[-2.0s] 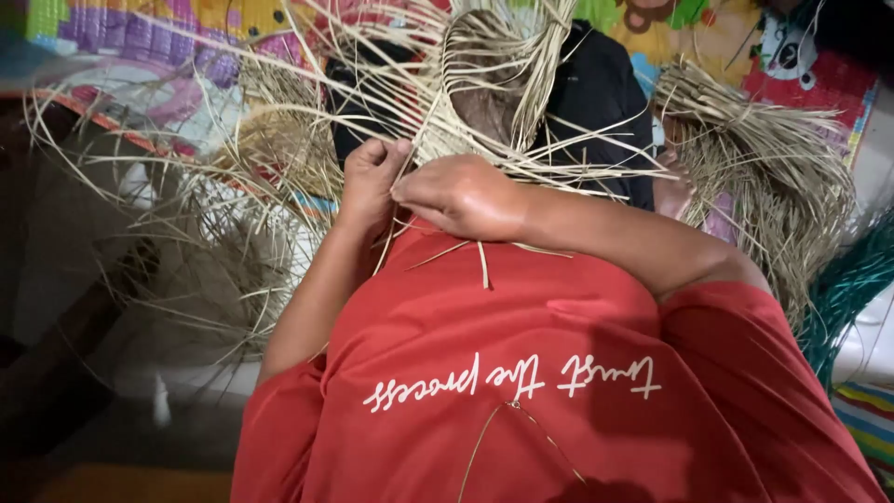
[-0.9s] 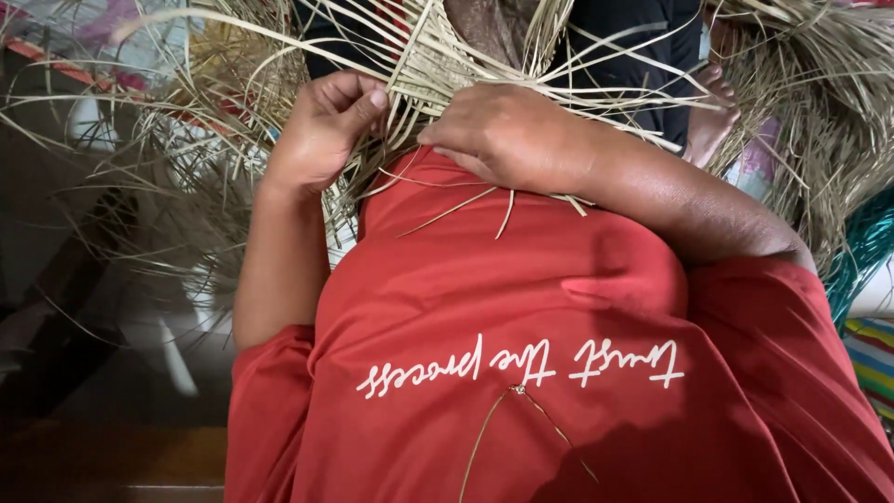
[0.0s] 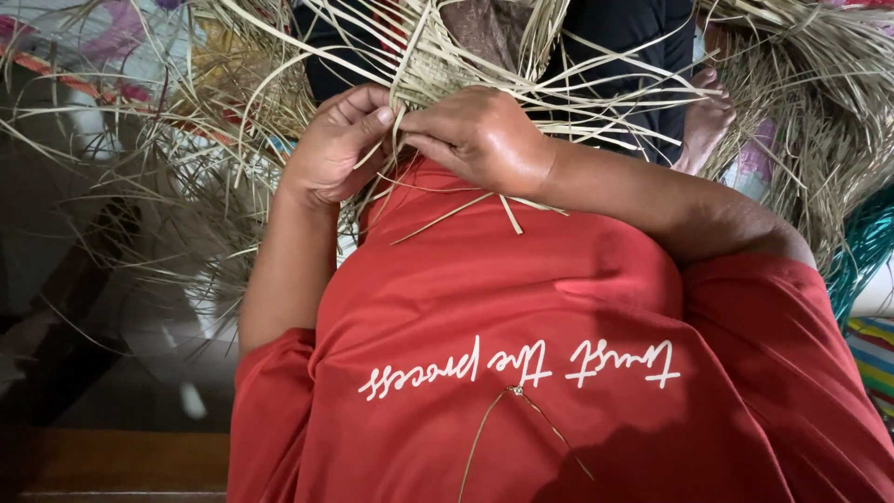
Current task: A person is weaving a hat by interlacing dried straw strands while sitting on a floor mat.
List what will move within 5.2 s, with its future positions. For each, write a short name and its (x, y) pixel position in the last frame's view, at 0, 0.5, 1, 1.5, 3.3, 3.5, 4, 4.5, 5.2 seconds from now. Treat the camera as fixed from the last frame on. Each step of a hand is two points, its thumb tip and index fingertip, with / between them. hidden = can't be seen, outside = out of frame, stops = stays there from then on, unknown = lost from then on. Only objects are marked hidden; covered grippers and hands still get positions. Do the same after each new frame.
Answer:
partly woven straw hat: (455, 67) (452, 66) (453, 64) (445, 56) (444, 58) (437, 54) (438, 64) stops
left hand: (392, 113)/(400, 107) (390, 114)/(396, 107) (390, 111)/(396, 105) (379, 106)/(389, 109) (384, 120)/(390, 91) (377, 110)/(386, 93) (380, 99)/(393, 106) (388, 102)/(403, 97) (388, 100)/(402, 86)
right hand: (414, 142)/(404, 131) (414, 133)/(410, 124) (413, 123)/(426, 130) (418, 114)/(414, 101) (503, 115)/(494, 72) (460, 99)/(443, 45) (462, 108)/(446, 64) (466, 112)/(445, 62) (459, 91)/(440, 73)

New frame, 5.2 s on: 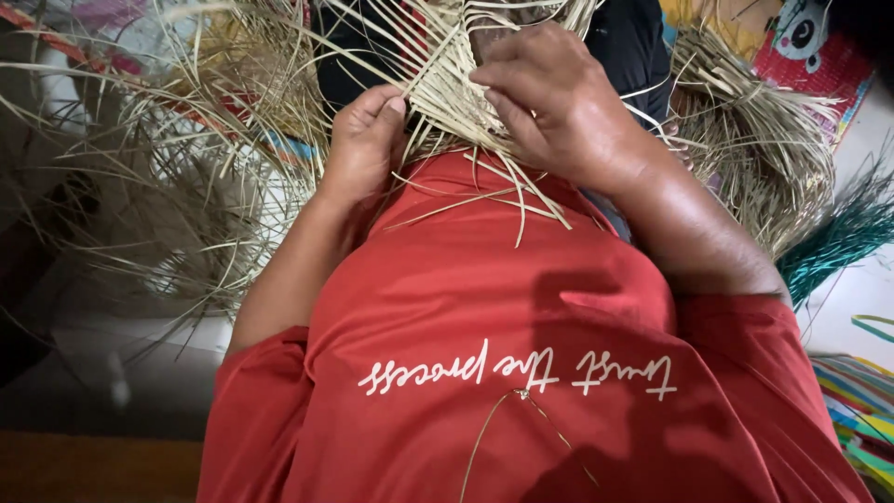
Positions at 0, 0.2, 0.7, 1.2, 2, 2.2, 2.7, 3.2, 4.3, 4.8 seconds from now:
partly woven straw hat: (461, 75) (462, 63) (461, 51) (462, 47) (473, 48) (472, 49) (451, 38) (460, 18) (463, 34) (465, 49)
left hand: (399, 103)/(414, 91) (402, 101)/(416, 96) (406, 103)/(421, 99) (407, 102)/(421, 104) (406, 98)/(417, 109) (406, 96)/(416, 112) (396, 92)/(407, 107) (400, 84)/(409, 82) (402, 85)/(410, 91) (405, 87)/(410, 98)
right hand: (486, 100)/(474, 79) (447, 118)/(434, 107) (433, 106)/(441, 100) (399, 87)/(397, 85) (408, 82)/(409, 80) (405, 78)/(404, 71) (435, 117)/(439, 111) (427, 119)/(432, 109) (431, 103)/(443, 82) (416, 79)/(429, 78)

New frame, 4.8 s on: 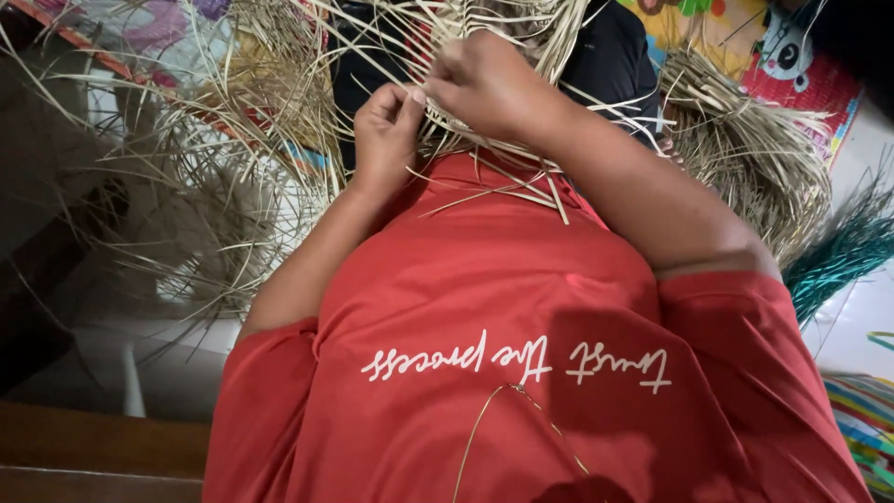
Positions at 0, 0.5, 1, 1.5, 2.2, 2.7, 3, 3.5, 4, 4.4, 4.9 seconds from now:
partly woven straw hat: (475, 63) (479, 69) (478, 70) (481, 76) (473, 64) (474, 86) (474, 78) (477, 87) (471, 66) stops
left hand: (420, 98)/(424, 108) (418, 95)/(423, 104) (421, 100)/(423, 99) (427, 98)/(428, 101) (419, 89)/(426, 95) stops
right hand: (431, 89)/(442, 89) (429, 70)/(424, 68) (414, 85)/(418, 82) (436, 108)/(431, 98) (453, 93)/(457, 91) (412, 62)/(400, 44) (424, 86)/(424, 70) (443, 70)/(438, 67) (464, 100)/(457, 90) (470, 103)/(471, 91) (453, 98)/(459, 92)

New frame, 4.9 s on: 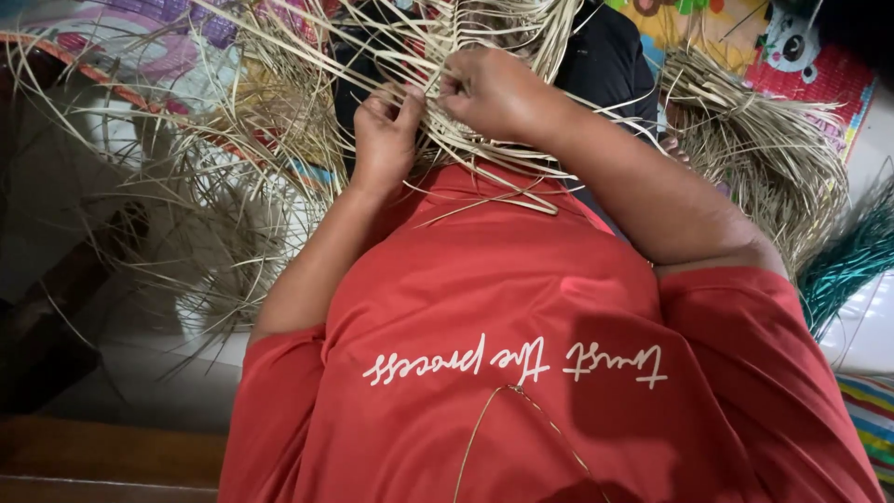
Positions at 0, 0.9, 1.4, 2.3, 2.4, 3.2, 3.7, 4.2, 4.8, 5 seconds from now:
partly woven straw hat: (464, 70) (464, 82) (467, 87) (469, 91) (468, 91) (467, 101) (472, 110) (460, 85) (466, 80) (469, 83)
right hand: (448, 106)/(455, 99) (434, 90)/(422, 75) (436, 103)/(424, 95) (443, 96)/(436, 93) (429, 81)/(425, 85) (426, 80)/(413, 73) (439, 69)/(435, 67) (446, 106)/(456, 104) (441, 107)/(451, 116) (436, 97)/(441, 103)

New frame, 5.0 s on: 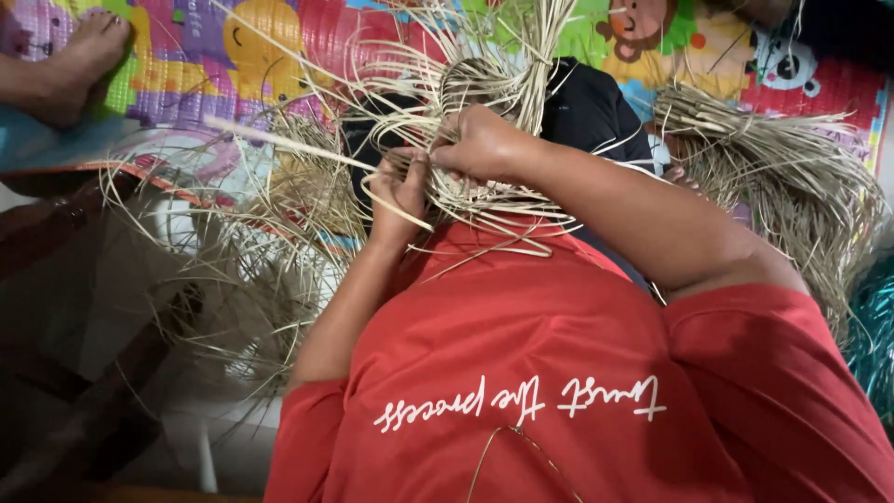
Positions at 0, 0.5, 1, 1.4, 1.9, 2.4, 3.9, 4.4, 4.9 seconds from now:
left hand: (427, 155)/(430, 151) (429, 163)/(431, 162) (419, 161)/(422, 176) (423, 159)/(425, 165) (426, 158)/(431, 163) (425, 158)/(427, 161) (425, 149)/(428, 155) (427, 154)/(430, 146) (424, 145)/(431, 145)
right hand: (435, 159)/(442, 163) (420, 162)/(431, 149) (428, 166)/(431, 152) (437, 165)/(450, 163) (441, 166)/(454, 167) (423, 159)/(437, 145) (440, 158)/(457, 157) (429, 138)/(426, 109) (422, 143)/(420, 99)

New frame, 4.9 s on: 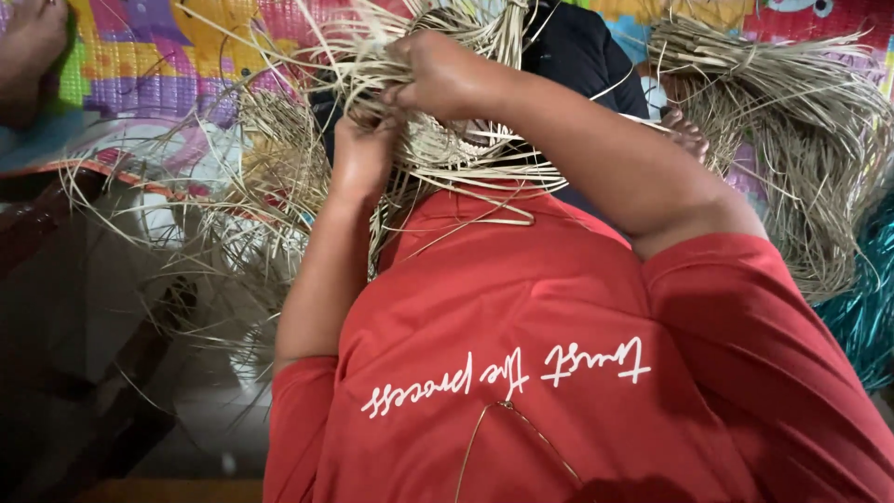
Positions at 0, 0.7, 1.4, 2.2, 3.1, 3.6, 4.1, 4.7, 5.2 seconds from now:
right hand: (397, 106)/(392, 57) (431, 128)/(447, 121) (428, 120)/(429, 121) (414, 105)/(415, 99) (412, 87)/(411, 77) (414, 104)/(411, 91) (401, 114)/(397, 95) (441, 125)/(456, 135) (452, 130)/(459, 139)

